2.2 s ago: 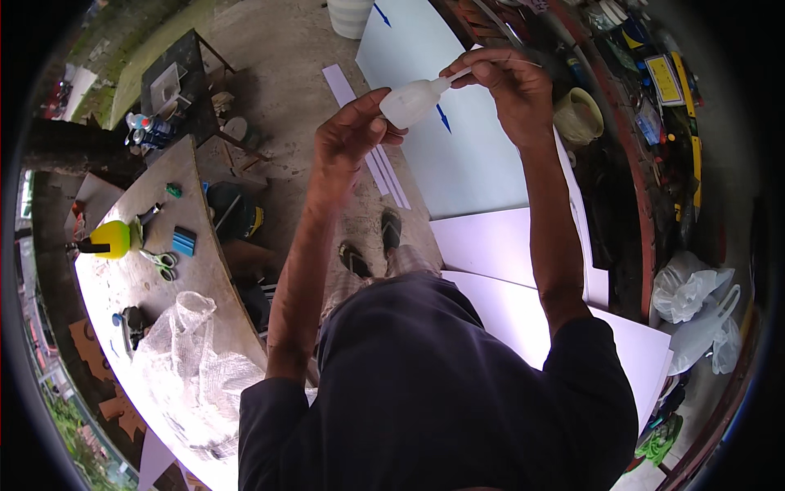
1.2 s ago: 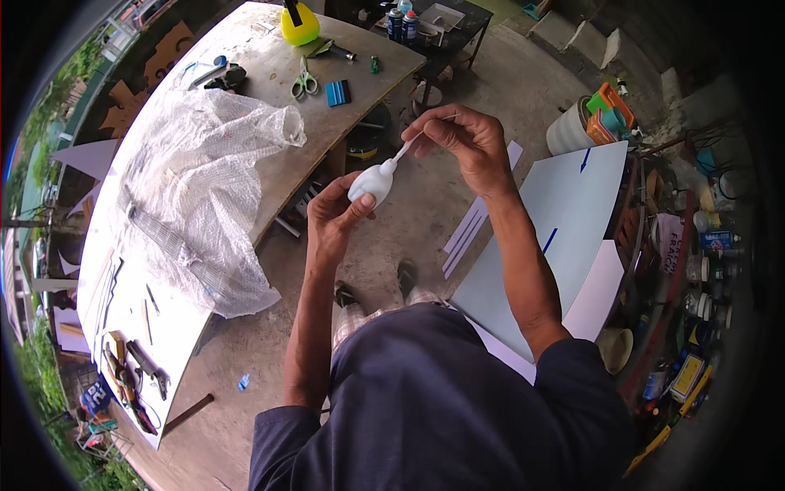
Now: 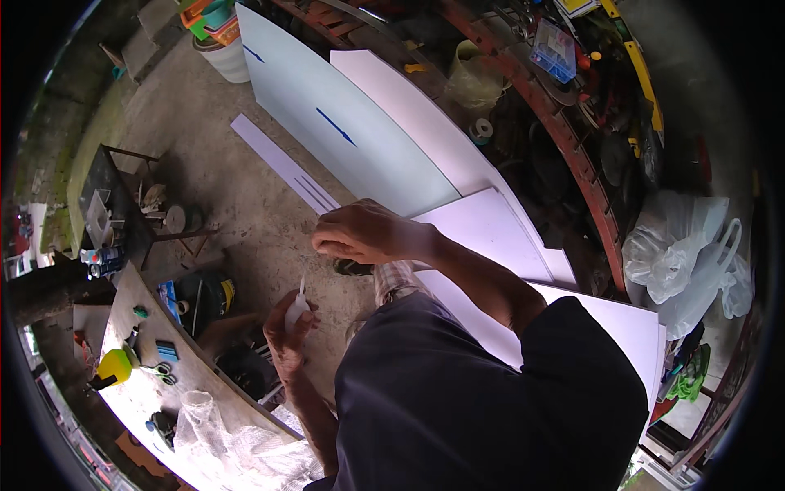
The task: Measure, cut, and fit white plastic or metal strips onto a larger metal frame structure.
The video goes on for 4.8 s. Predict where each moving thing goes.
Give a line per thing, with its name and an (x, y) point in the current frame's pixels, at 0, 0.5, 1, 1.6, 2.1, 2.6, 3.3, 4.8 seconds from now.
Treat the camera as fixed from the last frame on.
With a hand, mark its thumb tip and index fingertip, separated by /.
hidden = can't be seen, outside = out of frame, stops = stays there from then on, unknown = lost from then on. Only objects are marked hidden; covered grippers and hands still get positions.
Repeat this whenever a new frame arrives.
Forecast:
small white glue bottle: (297, 314) (304, 301) (317, 282) (317, 281) (308, 287) (280, 335) (285, 442) (242, 451)
left hand: (308, 310)/(299, 291) (315, 294)/(310, 283) (329, 280)/(324, 271) (332, 278)/(327, 269) (320, 280)/(315, 269) (271, 327)/(277, 310) (273, 447)/(268, 437) (236, 455)/(234, 446)
right hand: (323, 253)/(326, 246) (350, 239)/(356, 233) (373, 228)/(374, 219) (389, 193)/(383, 185) (369, 170)/(362, 169) (286, 214)/(286, 210) (192, 362)/(192, 359) (178, 356)/(166, 355)

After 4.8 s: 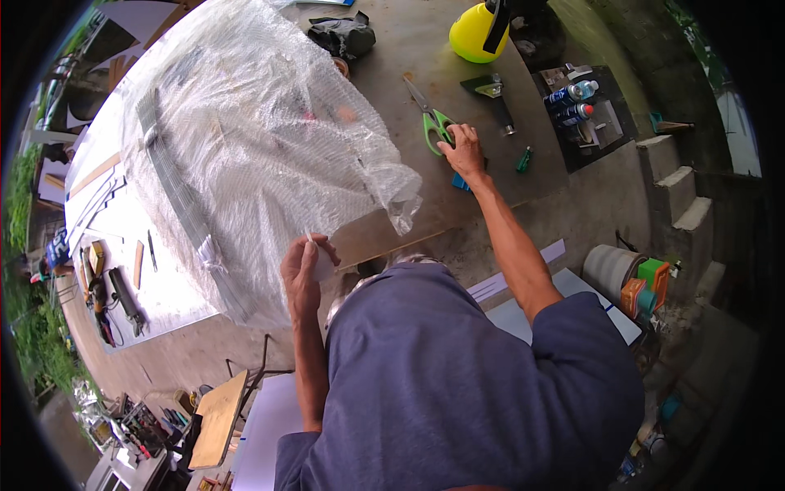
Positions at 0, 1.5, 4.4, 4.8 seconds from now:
small white glue bottle: (320, 261) (327, 248) (171, 355) (130, 338)
green-handled scissors: (430, 118) (375, 197) hidden hidden
left hand: (311, 243)/(324, 238) (340, 211)/(355, 207) (204, 374)/(198, 368) (178, 382)/(181, 378)
right hand: (440, 145)/(450, 129) (387, 228)/(395, 210) (191, 337)/(185, 328) (144, 324)/(140, 314)

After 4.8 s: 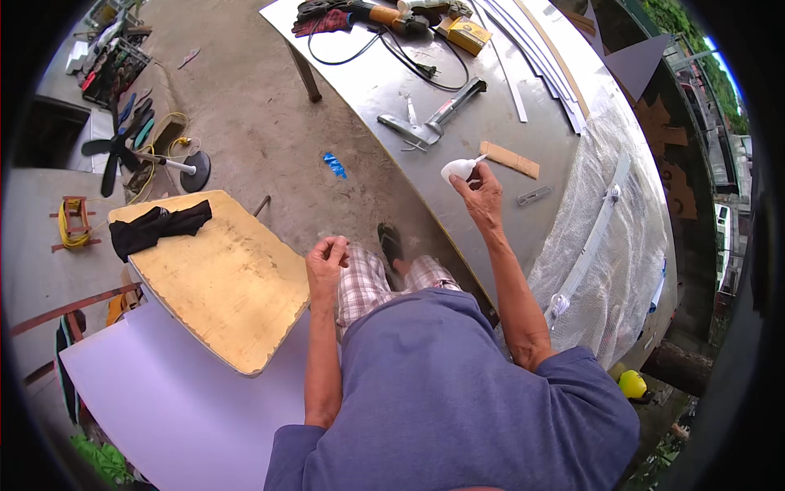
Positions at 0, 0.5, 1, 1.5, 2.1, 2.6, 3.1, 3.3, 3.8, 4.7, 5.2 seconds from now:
small white glue bottle: (459, 171) (371, 140) (404, 96) (390, 78) stops
long white plastic strip: (504, 66) (504, 66) (504, 66) (487, 36) (494, 60) (517, 61) (510, 28) (453, 5) (285, 4) (201, 0) outside
left hand: (343, 238)/(347, 240) (374, 170)/(374, 148) (393, 130)/(397, 115) (380, 103)/(381, 91) (376, 106)/(378, 91) (345, 91)/(343, 83) (393, 44)/(394, 43) (400, 24)/(411, 29) outside/(295, 0) outside outside
right hand: (451, 178)/(461, 168) (374, 168)/(380, 152) (399, 133)/(403, 116) (509, 115)/(515, 111) (513, 125)/(519, 124) (556, 159)/(545, 166) (575, 186)/(562, 187) (553, 171)/(547, 167) (383, 95)/(392, 94) (254, 59)/(261, 62) (254, 39)/(259, 42)

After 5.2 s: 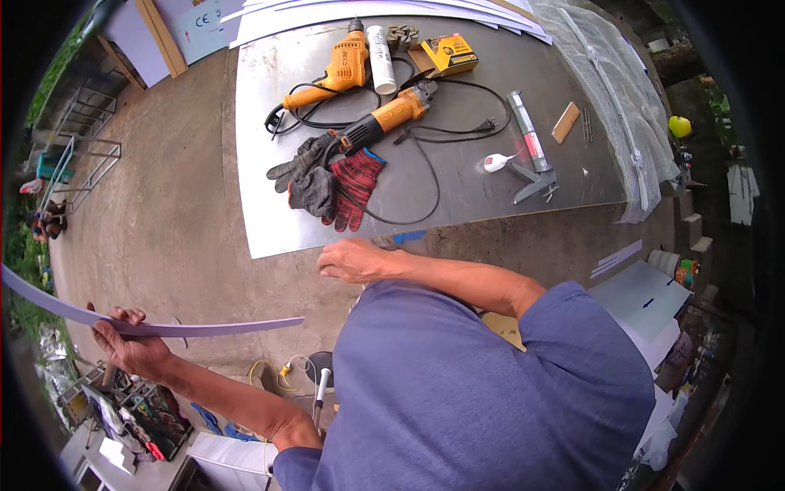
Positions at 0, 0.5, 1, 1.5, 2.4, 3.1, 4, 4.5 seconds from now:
long white plastic strip: (137, 329) (184, 277) (226, 250) (274, 233) (292, 236) (266, 273) (281, 250) (235, 260)
short yellow pencil: hidden hidden hidden hidden hidden (364, 3) (363, 5) outside
left hand: (100, 323)/(94, 302) (193, 281)/(199, 269) (258, 284)/(264, 281) (292, 253)/(290, 247) (304, 255)/(309, 254) (290, 285)/(300, 283) (297, 263)/(310, 264) (239, 265)/(248, 263)
right hand: (326, 274)/(327, 268) (424, 252)/(424, 251) (649, 401)/(590, 409) (584, 122)/(577, 122) (485, 53)/(480, 51) (379, 7)/(372, 3) (375, 4)/(375, 3) outside

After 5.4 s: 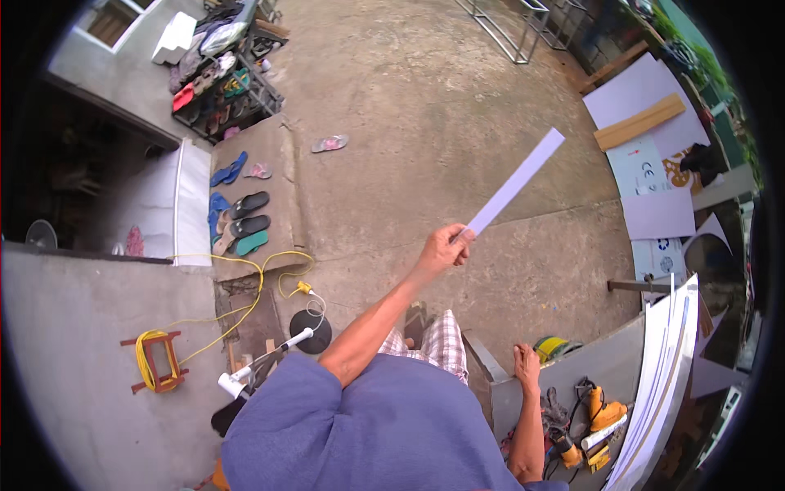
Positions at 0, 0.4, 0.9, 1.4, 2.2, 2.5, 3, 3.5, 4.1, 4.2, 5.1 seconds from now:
long white plastic strip: (476, 226) (467, 136) (459, 63) (469, 32) (473, 28) (483, 48) (492, 65) (497, 70) stops
left hand: (472, 232)/(472, 240) (462, 139)/(464, 142) (458, 64)/(459, 71) (470, 30)/(470, 33) (476, 26)/(477, 29) (491, 46)/(494, 48) (497, 63)/(501, 63) (502, 65)/(506, 67) (507, 69)/(506, 70) stops
right hand: (516, 348)/(516, 346) (495, 295)/(493, 296) (554, 186)/(552, 190) (554, 138)/(551, 144) (551, 60)/(549, 66) (540, 59)/(539, 64) (528, 59)/(527, 64) (529, 65)/(530, 68) stops

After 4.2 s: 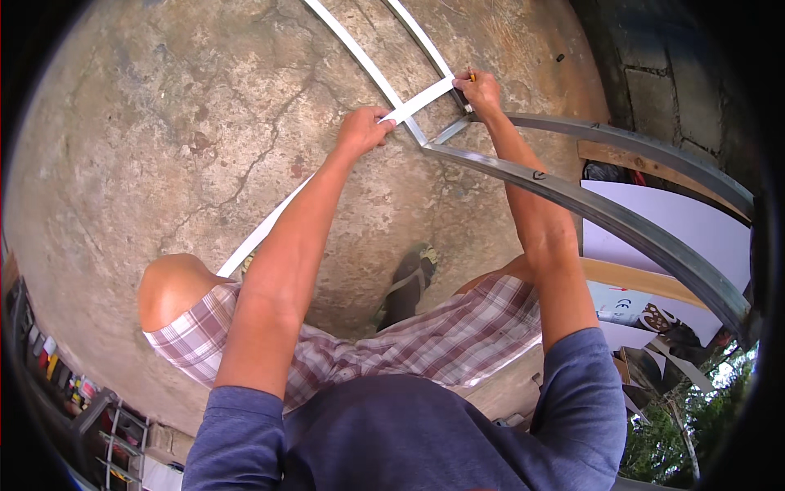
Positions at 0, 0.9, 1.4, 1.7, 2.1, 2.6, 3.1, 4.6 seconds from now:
short yellow pencil: (472, 76) (469, 75) (469, 76) (456, 76) (470, 55) (466, 81) (462, 81) (419, 102)
right hand: (453, 82)/(457, 79) (454, 86)/(458, 82) (455, 85)/(459, 83) (455, 55)/(454, 66) (471, 48)/(458, 52) (463, 81)/(459, 75) (459, 85)/(455, 74) (408, 111)/(403, 107)

